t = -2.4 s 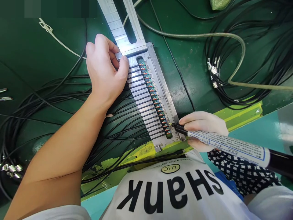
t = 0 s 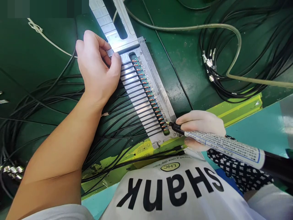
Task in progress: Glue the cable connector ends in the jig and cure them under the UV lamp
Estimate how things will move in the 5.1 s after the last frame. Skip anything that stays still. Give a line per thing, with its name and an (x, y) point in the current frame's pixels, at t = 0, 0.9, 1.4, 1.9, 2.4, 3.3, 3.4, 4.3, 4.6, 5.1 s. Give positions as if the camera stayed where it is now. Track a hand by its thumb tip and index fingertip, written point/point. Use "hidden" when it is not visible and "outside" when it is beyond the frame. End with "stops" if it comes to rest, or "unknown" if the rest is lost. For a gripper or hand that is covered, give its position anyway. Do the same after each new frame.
glue dispenser syringe: (228, 147) (229, 153) (232, 154) (232, 153) (231, 152) (228, 150) (230, 152) (233, 158) (233, 158) (231, 156)
left hand: (114, 64)/(111, 52) (124, 71)/(116, 68) (126, 58)/(113, 54) (125, 70)/(115, 66) (122, 61)/(112, 53) (120, 57)/(108, 50) (122, 57)/(108, 51) (118, 58)/(109, 50) stops
right hand: (184, 139)/(181, 132) (185, 144)/(183, 137) (187, 145)/(184, 140) (187, 145)/(183, 139) (187, 143)/(183, 139) (184, 144)/(181, 136) (186, 147)/(183, 138) (188, 151)/(185, 144) (187, 152)/(185, 143) (186, 150)/(184, 141)

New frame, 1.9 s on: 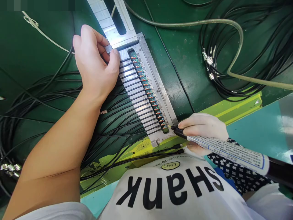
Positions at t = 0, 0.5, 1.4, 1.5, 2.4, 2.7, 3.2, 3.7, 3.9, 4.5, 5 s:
glue dispenser syringe: (231, 150) (230, 150) (228, 148) (229, 149) (232, 156) (233, 155) (231, 153) (232, 155) (233, 155) outside outside
left hand: (124, 66)/(114, 62) (120, 57)/(110, 49) (118, 54)/(106, 46) (120, 53)/(106, 47) (117, 54)/(107, 46) (117, 55)/(107, 46) (118, 54)/(106, 46) (115, 56)/(108, 47) (116, 56)/(106, 46) (134, 20)/(133, 7) outside
right hand: (186, 142)/(182, 137) (186, 141)/(182, 136) (183, 142)/(180, 134) (185, 145)/(182, 135) (187, 148)/(184, 141) (187, 150)/(184, 141) (185, 148)/(183, 139) (186, 150)/(183, 142) (186, 150)/(183, 142) outside outside

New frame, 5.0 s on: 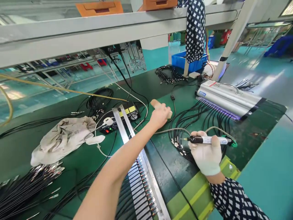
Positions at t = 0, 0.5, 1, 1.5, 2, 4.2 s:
glue dispenser syringe: (211, 141) (199, 148) (179, 156) (170, 161) (163, 166) hidden
tape-wrapped block holder: (160, 108) (129, 183) (124, 218) outside (125, 204) (148, 119)
bundle of black cables: (76, 193) (76, 193) (76, 193) (76, 193) (76, 193) outside
left hand: (166, 117)/(169, 110) (102, 205)/(111, 177) outside/(107, 207) outside/(95, 217) outside/(97, 215) (111, 210)/(111, 198)
right hand: (217, 137)/(202, 134) (195, 144)/(184, 146) (167, 168)/(151, 158) (156, 174)/(139, 165) (152, 165)/(140, 154) outside

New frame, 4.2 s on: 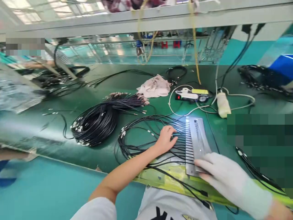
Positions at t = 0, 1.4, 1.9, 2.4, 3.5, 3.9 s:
bundle of black cables: (144, 137) (137, 147) (137, 147) (152, 140) (156, 135) (151, 136)

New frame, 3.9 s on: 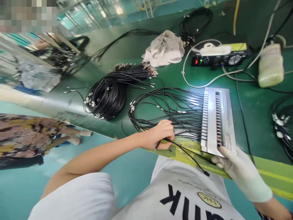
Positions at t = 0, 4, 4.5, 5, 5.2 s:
metal jig with hinged lid: (218, 121) outside outside hidden hidden
bundle of black cables: (160, 112) (292, 56) stops
left hand: (171, 141)/(170, 143) (248, 110)/(242, 113) unknown

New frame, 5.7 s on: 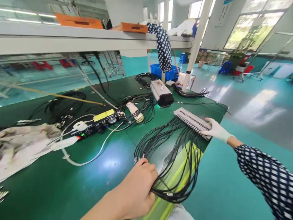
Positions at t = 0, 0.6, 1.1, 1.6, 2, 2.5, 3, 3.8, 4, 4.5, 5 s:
metal jig with hinged lid: (193, 123) (135, 173) (132, 176) (129, 178) (128, 179) (128, 177) (131, 175) (134, 174) stops
bundle of black cables: (167, 162) outside outside outside outside outside outside outside outside outside outside
right hand: (203, 131)/(206, 120) (140, 180)/(147, 180) (144, 214)/(148, 193) (141, 215)/(144, 200) (137, 211)/(140, 203) (83, 106)/(89, 102) (86, 110)/(94, 107) (126, 144)/(123, 140) stops

